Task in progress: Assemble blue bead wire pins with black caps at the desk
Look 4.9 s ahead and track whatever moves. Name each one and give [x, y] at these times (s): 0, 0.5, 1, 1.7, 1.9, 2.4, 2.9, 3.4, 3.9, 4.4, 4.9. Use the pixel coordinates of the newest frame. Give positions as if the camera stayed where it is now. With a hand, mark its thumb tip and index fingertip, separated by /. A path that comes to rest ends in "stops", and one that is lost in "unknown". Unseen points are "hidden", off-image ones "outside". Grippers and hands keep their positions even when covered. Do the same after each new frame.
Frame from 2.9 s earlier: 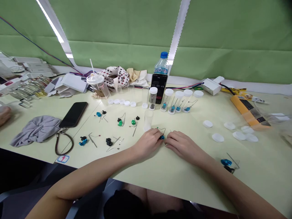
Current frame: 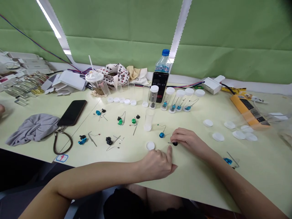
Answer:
small metal hex key: [172, 140] [170, 143] [170, 143] [170, 143] [170, 142] [170, 142] [170, 141] [170, 138] [170, 138] [169, 138] [176, 135]
left hand: [175, 167]/[171, 147] [176, 166]/[170, 146] [176, 166]/[170, 145] [176, 165]/[170, 145] [175, 166]/[170, 145] [176, 166]/[170, 145] [172, 159]/[164, 142] [172, 159]/[165, 141] stops
right hand: [175, 139]/[173, 145] [175, 139]/[173, 145] [175, 139]/[174, 144] [175, 139]/[172, 144] [175, 139]/[172, 143] [174, 139]/[172, 143] [174, 140]/[170, 143] [175, 137]/[172, 139] [174, 137]/[172, 139] [174, 137]/[171, 139] [177, 132]/[174, 129]

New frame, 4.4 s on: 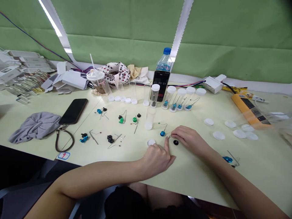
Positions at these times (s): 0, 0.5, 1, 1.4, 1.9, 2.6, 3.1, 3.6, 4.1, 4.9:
blue bead wire pin: [163, 133] [163, 133] [163, 133] [163, 133] [163, 133] [163, 133] [164, 133] [168, 130] [174, 125] [172, 125]
small metal hex key: [170, 136] [177, 134] [172, 135] [172, 135] [171, 134] [171, 134] [174, 130] [181, 128] [187, 127] [181, 129]
left hand: [174, 158]/[168, 137] [174, 158]/[167, 137] [174, 158]/[167, 137] [174, 158]/[167, 137] [173, 158]/[167, 138] [173, 154]/[169, 143] [163, 138]/[161, 133] [170, 134]/[169, 132] [176, 126]/[178, 126] [175, 130]/[178, 123]
right hand: [175, 135]/[172, 138] [178, 130]/[175, 127] [174, 134]/[171, 131] [173, 134]/[170, 133] [178, 133]/[173, 135] [177, 133]/[175, 136] [178, 131]/[176, 133] [183, 129]/[181, 131] [190, 128]/[187, 131] [185, 132]/[184, 134]

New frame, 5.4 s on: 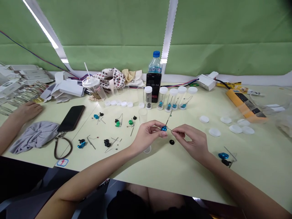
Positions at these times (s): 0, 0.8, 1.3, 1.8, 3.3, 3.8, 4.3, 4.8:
blue bead wire pin: [164, 128] [157, 128] [158, 130] [163, 130] [162, 131] [161, 131] [159, 130] [157, 128]
small metal hex key: [171, 130] [170, 132] [169, 132] [170, 133] [169, 132] [167, 134] [167, 132] [167, 130]
left hand: [167, 134]/[165, 129] [167, 136]/[157, 128] [167, 138]/[158, 131] [166, 135]/[166, 131] [167, 136]/[166, 132] [165, 136]/[165, 133] [164, 133]/[165, 134] [162, 131]/[162, 132]
right hand: [175, 134]/[173, 134] [173, 136]/[171, 136] [173, 136]/[171, 136] [175, 136]/[171, 135] [174, 136]/[172, 135] [168, 134]/[167, 140] [170, 132]/[168, 130] [176, 134]/[171, 133]

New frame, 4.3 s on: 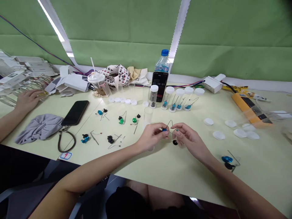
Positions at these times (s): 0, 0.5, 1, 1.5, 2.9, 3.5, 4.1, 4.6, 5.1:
right hand: [176, 132]/[173, 130] [181, 135]/[177, 133] [181, 134]/[176, 134] [178, 136]/[173, 129] [180, 137]/[172, 132] [179, 134]/[174, 129] [185, 135]/[176, 133] [182, 135]/[174, 133] [179, 135]/[174, 130]

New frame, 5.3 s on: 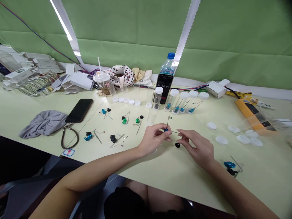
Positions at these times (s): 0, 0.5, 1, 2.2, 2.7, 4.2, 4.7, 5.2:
right hand: [181, 139]/[177, 131] [183, 140]/[178, 133] [183, 140]/[177, 134] [182, 141]/[176, 135] [182, 142]/[177, 135] [183, 141]/[176, 139] [186, 143]/[178, 139] [187, 150]/[177, 147]

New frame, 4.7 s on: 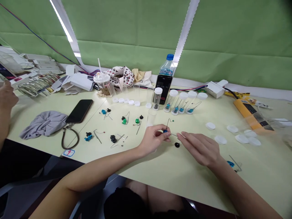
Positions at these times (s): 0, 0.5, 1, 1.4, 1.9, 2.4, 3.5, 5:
right hand: [185, 142]/[177, 139] [186, 149]/[177, 147] [187, 147]/[179, 145] [189, 147]/[181, 143] [189, 144]/[180, 140] [183, 139]/[180, 139] [195, 149]/[182, 139] [186, 144]/[178, 136]

